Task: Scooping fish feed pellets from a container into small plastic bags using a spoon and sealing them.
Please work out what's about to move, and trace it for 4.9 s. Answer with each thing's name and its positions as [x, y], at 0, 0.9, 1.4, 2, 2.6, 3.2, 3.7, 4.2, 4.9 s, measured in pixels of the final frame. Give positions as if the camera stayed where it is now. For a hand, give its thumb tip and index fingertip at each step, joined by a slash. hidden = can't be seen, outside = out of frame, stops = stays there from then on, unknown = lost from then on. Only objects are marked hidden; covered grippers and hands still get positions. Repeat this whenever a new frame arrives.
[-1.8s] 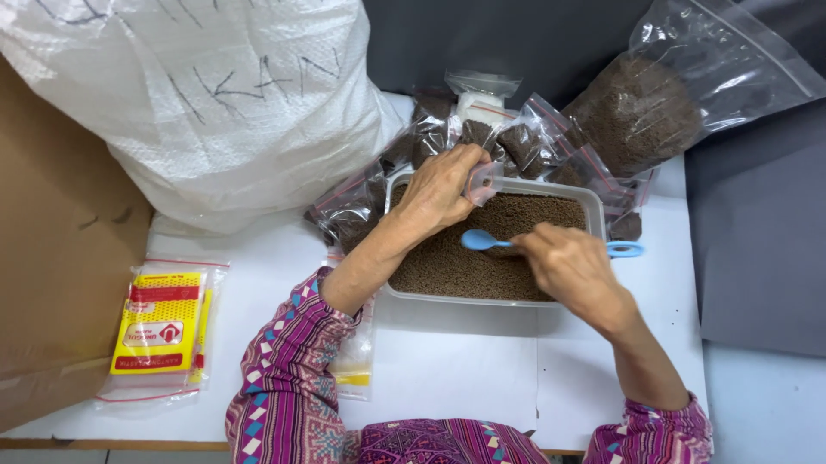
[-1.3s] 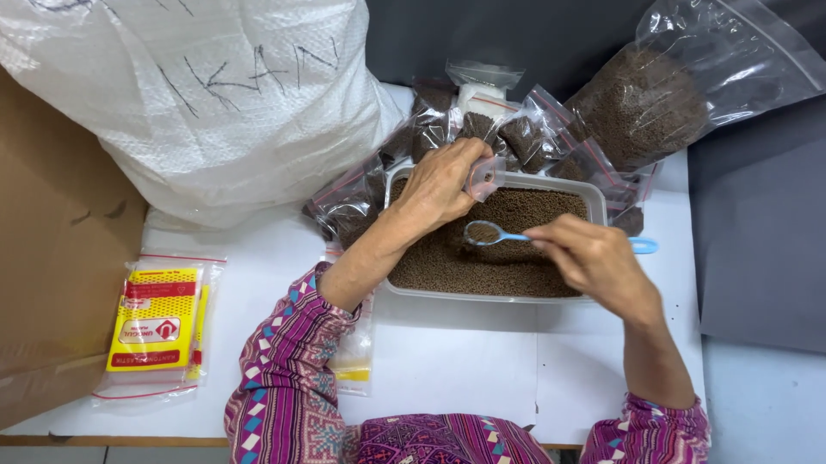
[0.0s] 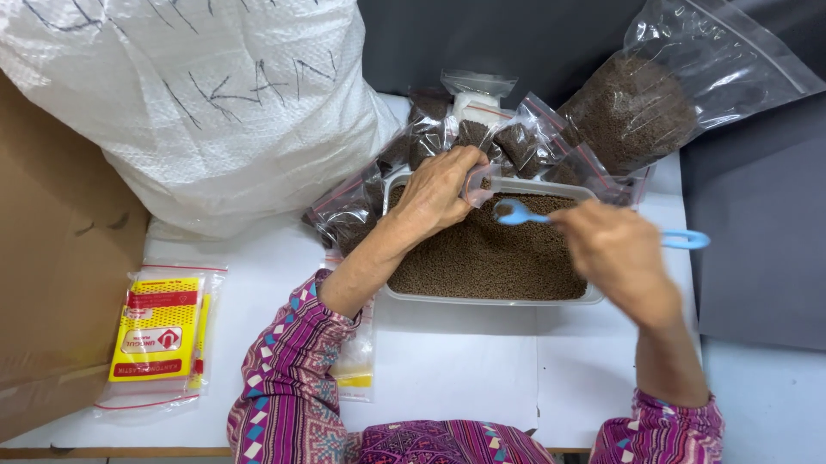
blue plastic spoon: [587, 226] [586, 206] [580, 206] [539, 242] [539, 251] [600, 215] [626, 222] [541, 256] [545, 266]
small zip bag with pellets: [480, 187] [477, 187] [477, 187] [485, 185] [486, 192] [485, 199] [484, 193] [482, 193] [507, 225]
left hand: [491, 197]/[481, 168] [483, 201]/[486, 168] [482, 202]/[485, 167] [505, 201]/[504, 171] [498, 200]/[498, 172] [493, 207]/[494, 179] [494, 204]/[495, 174] [495, 201]/[494, 176] [519, 247]/[539, 175]
right hand: [565, 221]/[554, 218] [569, 203]/[561, 203] [546, 201]/[528, 191] [524, 242]/[520, 240] [522, 252]/[515, 251] [577, 212]/[569, 205] [600, 204]/[590, 203] [521, 256]/[516, 255] [529, 246]/[527, 205]

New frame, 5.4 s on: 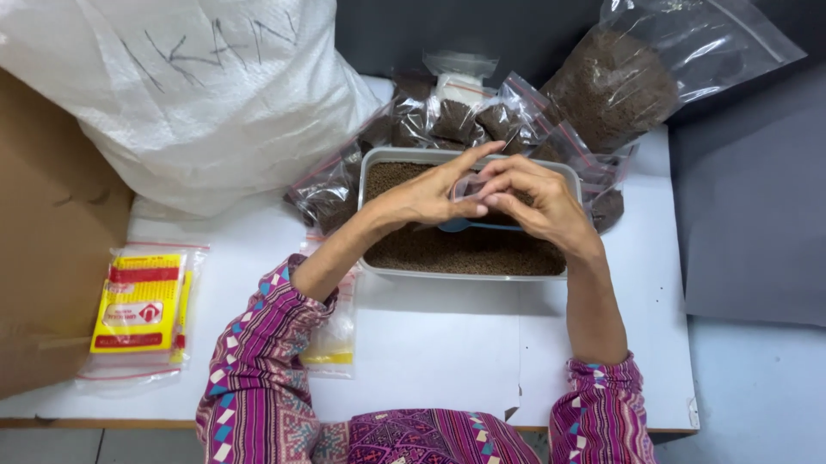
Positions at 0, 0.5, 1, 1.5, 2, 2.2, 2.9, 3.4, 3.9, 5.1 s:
small zip bag with pellets: [470, 193] [479, 181] [478, 181] [477, 178] [485, 175] [480, 175] [479, 191] [478, 203] stops
left hand: [487, 216]/[503, 144] [469, 179]/[464, 173] [470, 178]/[469, 166] [471, 182]/[473, 166] [474, 191]/[470, 180] [471, 190]/[469, 174] [470, 180]/[471, 171] [473, 191]/[472, 187] [476, 189]/[473, 188] [476, 184]/[470, 183]
right hand: [484, 197]/[478, 193] [499, 175]/[498, 169] [501, 174]/[502, 170] [477, 199]/[485, 181] [491, 188]/[494, 172] [499, 174]/[501, 168] [490, 180]/[490, 178] [481, 194]/[489, 196] [489, 190]/[494, 198] [489, 188]/[490, 191]

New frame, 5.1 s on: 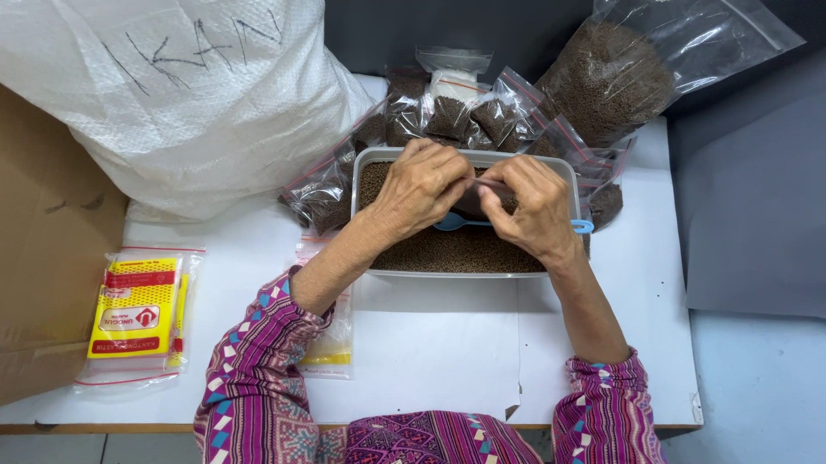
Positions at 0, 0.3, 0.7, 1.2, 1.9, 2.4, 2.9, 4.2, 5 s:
small zip bag with pellets: [474, 197] [477, 194] [472, 197] [474, 194] [474, 194] [472, 202] [476, 189] [483, 166] [478, 171]
left hand: [471, 180]/[465, 178] [471, 174]/[468, 170] [471, 180]/[466, 177] [470, 174]/[465, 175] [469, 178]/[466, 176] [472, 185]/[462, 187] [468, 171]/[467, 173] [471, 190]/[469, 176] [464, 172]/[466, 161]
right hand: [483, 184]/[485, 186] [489, 178]/[491, 185] [479, 182]/[483, 184] [487, 174]/[481, 179] [483, 175]/[484, 182] [483, 181]/[485, 192] [490, 170]/[489, 165] [532, 148]/[520, 132] [482, 184]/[481, 177]

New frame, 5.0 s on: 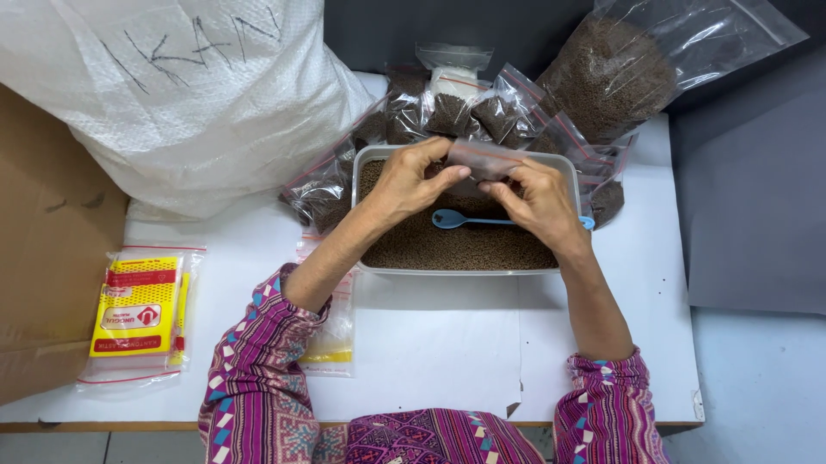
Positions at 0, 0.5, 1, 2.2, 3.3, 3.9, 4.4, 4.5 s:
small zip bag with pellets: [479, 169] [446, 90] [423, 57] [404, 64] stops
stack of empty zip bags with yellow strip: [333, 325] [333, 325] [333, 325] [333, 325] [308, 297] [316, 317] [334, 330] [334, 330]
left hand: [465, 170]/[466, 159] [432, 93]/[431, 89] [399, 48]/[409, 46] [403, 90]/[417, 95] [316, 264]/[318, 262] [315, 256]/[321, 233] [302, 255]/[304, 251] [292, 254]/[295, 255]
right hand: [482, 181]/[482, 174] [497, 158]/[499, 145] [489, 166]/[492, 161] [488, 168]/[491, 165] [489, 172]/[488, 172] stops

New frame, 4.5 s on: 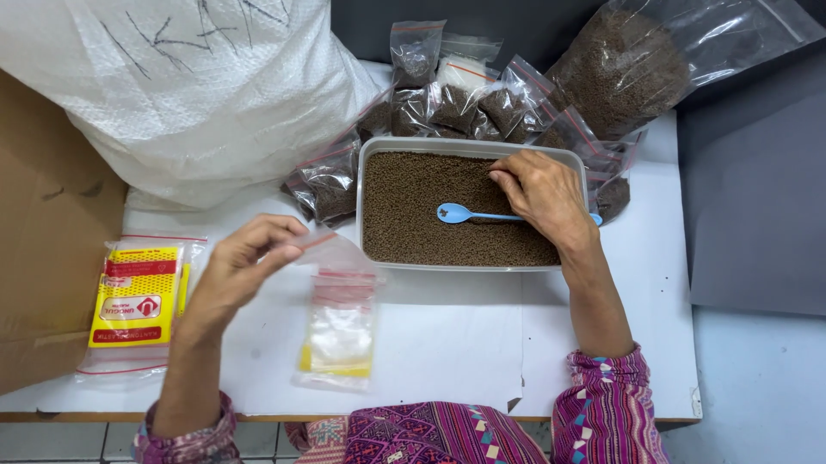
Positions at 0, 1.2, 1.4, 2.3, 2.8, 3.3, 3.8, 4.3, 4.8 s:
small empty zip bag: [336, 258] [486, 176] [487, 172] [488, 167] [481, 184] [493, 162] [491, 29] [478, 37] [485, 46]
small empty zip bag: hidden [466, 144] [467, 140] [346, 161] [329, 180] stops
left hand: [297, 249]/[300, 249] [449, 158]/[449, 152] [448, 158]/[446, 152] [321, 140]/[331, 141] [458, 181]/[467, 175] [470, 164]/[469, 161] [482, 26]/[483, 27] [483, 42]/[478, 41] [484, 56]/[487, 52]
right hand: [495, 172]/[494, 171] [507, 156]/[499, 151] [512, 153]/[501, 149] [516, 148]/[506, 149] [498, 169]/[495, 170] [525, 148]/[537, 119] [513, 31]/[502, 26] [483, 59]/[484, 44] [491, 59]/[489, 57]

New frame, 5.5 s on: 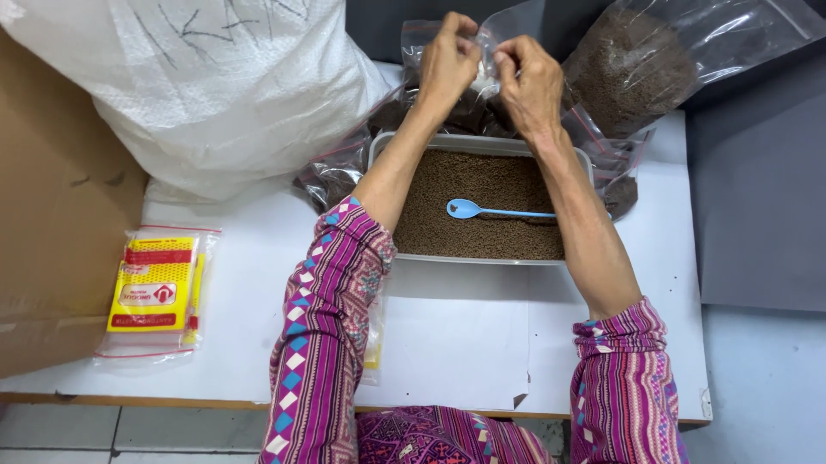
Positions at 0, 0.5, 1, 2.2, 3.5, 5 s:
small empty zip bag: [503, 39] [482, 38] [478, 39] [506, 67] [507, 69] [504, 75]
left hand: [474, 49]/[475, 31] [465, 50]/[473, 48] [473, 49]/[479, 45] [482, 87]/[499, 40] [508, 103]/[500, 53] [516, 111]/[507, 61]
right hand: [508, 54]/[502, 61] [487, 67]/[486, 48] [490, 56]/[482, 36] [530, 55]/[507, 41] [505, 72]/[526, 5] [514, 203]/[503, 196]

